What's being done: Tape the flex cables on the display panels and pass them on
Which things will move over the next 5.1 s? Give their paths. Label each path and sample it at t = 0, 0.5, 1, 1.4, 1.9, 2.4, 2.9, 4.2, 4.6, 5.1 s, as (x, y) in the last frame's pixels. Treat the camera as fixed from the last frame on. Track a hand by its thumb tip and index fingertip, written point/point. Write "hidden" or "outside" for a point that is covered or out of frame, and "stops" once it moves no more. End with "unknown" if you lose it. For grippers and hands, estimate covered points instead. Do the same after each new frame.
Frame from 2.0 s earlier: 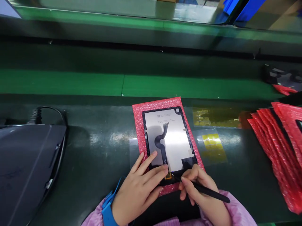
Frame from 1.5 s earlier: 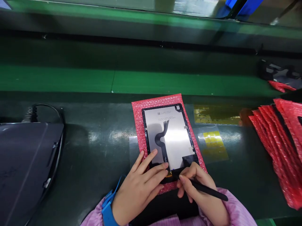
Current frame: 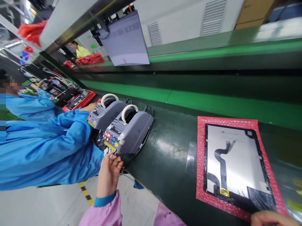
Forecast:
black tweezers: hidden hidden outside (288, 222) outside (270, 172) (235, 152) (262, 147) outside outside
display panel on red bubble sleeve: outside outside outside outside outside outside outside outside outside (291, 79)
small white tape strip: hidden (121, 158) (213, 191) outside (245, 209) (234, 163) (215, 147) (217, 145) stops
small white tape strip: hidden hidden hidden (231, 216) (231, 196) hidden hidden hidden hidden hidden
left hand: (111, 153)/(114, 155) (126, 160)/(125, 163) (215, 193)/(209, 197) (226, 224)/outside (228, 216)/(242, 205) (223, 193)/(230, 185) (225, 189)/(228, 184) (220, 184)/(222, 163) (210, 158)/(214, 153) (215, 129)/(219, 130)

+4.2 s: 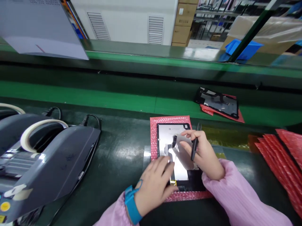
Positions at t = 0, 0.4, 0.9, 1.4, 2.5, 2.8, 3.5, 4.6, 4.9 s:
black tweezers: (195, 144) (220, 117) (216, 91) (221, 137) (208, 179) (219, 182) (252, 176) (245, 188) (244, 201)
display panel on red bubble sleeve: (218, 104) (213, 100) (200, 91) (172, 149) (173, 158) (177, 156) stops
left hand: (176, 186)/(175, 165) (165, 164)/(168, 157) (163, 138)/(167, 137) (162, 139)/(172, 136) (153, 131)/(158, 134) (156, 131)/(160, 131) (162, 155)/(158, 137) (160, 182)/(175, 170) (158, 187)/(177, 180)
right hand: (182, 142)/(190, 142) (218, 117)/(217, 114) (211, 95)/(213, 92) (199, 133)/(212, 132) (195, 171)/(202, 176) (202, 172)/(209, 177) (242, 163)/(232, 161) (226, 172)/(230, 184) (220, 183)/(228, 198)

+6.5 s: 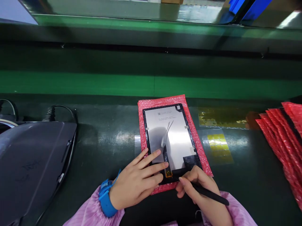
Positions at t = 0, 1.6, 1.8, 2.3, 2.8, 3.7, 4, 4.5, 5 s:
black tweezers: (205, 191) (218, 202) (253, 173) (216, 160) (170, 138) (169, 137) (181, 111) (189, 104) (217, 80)
display panel on red bubble sleeve: hidden hidden hidden hidden hidden hidden hidden (174, 155) (157, 76)
display panel on red bubble sleeve: (170, 141) (170, 141) (170, 141) (170, 141) (170, 141) (170, 141) (170, 141) (168, 137) (167, 53)
small white tape strip: hidden (176, 202) (206, 172) (176, 153) (156, 138) (156, 140) (157, 140) hidden hidden
right hand: (179, 178)/(185, 189) (183, 210)/(202, 197) (213, 173)/(233, 171) (181, 156)/(201, 153) (151, 144)/(164, 137) (153, 139)/(162, 134) (170, 108)/(181, 107) (174, 102)/(188, 98) (202, 71)/(215, 77)

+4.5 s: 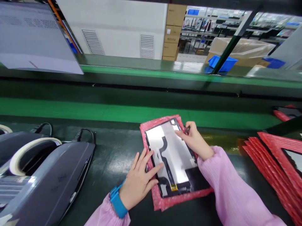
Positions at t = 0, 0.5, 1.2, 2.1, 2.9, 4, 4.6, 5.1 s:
black tweezers: (187, 131) (206, 114) outside outside (180, 187) (191, 189) (175, 204) (155, 163)
display panel on red bubble sleeve: (177, 171) (164, 112) stops
display panel on red bubble sleeve: (172, 157) (170, 100) stops
display panel on red bubble sleeve: (290, 160) (290, 160) outside outside (156, 192) (158, 179) stops
small white tape strip: hidden hidden hidden hidden hidden outside outside (140, 180)
small white tape strip: hidden hidden hidden hidden hidden outside (154, 225) hidden
left hand: (153, 178)/(162, 165) (154, 177)/(166, 167) (220, 200)/(231, 195) (279, 225)/(242, 179) outside/(119, 209) outside outside/(156, 220) (131, 212)/(132, 192)
right hand: (176, 129)/(186, 126) (194, 108)/(204, 112) outside (280, 210)/(294, 209) (170, 184)/(179, 181) (181, 184)/(187, 183) (145, 222)/(166, 200) (138, 179)/(152, 165)

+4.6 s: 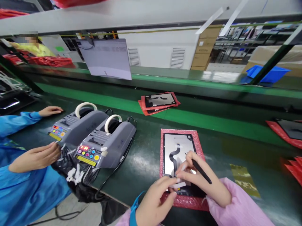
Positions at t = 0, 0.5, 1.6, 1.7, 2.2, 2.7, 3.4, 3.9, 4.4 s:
black tweezers: (200, 169) (181, 148) (221, 162) (263, 170) outside outside outside outside hidden
display panel on red bubble sleeve: outside outside outside outside outside outside outside outside (300, 179)
small white tape strip: (178, 177) (170, 155) (179, 154) (179, 154) (179, 154) (179, 154) (179, 154) (179, 154) hidden
small white tape strip: (180, 185) hidden (195, 168) (221, 167) outside outside outside hidden hidden
left hand: (174, 193)/(182, 181) (161, 175)/(166, 157) (194, 192)/(189, 163) (210, 194)/(204, 164) outside outside outside outside (249, 159)/(247, 168)
right hand: (177, 171)/(192, 169) (168, 155)/(178, 150) (198, 162)/(210, 159) (236, 162)/(248, 163) outside outside outside outside unknown

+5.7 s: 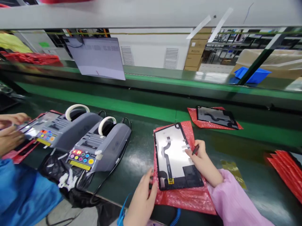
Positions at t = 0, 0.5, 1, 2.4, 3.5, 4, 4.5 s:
black tweezers: (195, 151) (166, 144) (204, 122) (266, 189) (240, 163) (270, 184) (268, 182)
display panel on red bubble sleeve: (182, 179) (144, 167) (140, 158) stops
display panel on red bubble sleeve: (176, 157) (146, 148) (142, 147) stops
display panel on red bubble sleeve: (216, 117) (216, 117) (200, 115) hidden (189, 163) stops
right hand: (185, 149)/(194, 147) (160, 143)/(166, 142) (208, 126)/(203, 119) (251, 178)/(258, 182) (227, 160)/(231, 161) (249, 172)/(254, 179) (247, 170)/(252, 179)

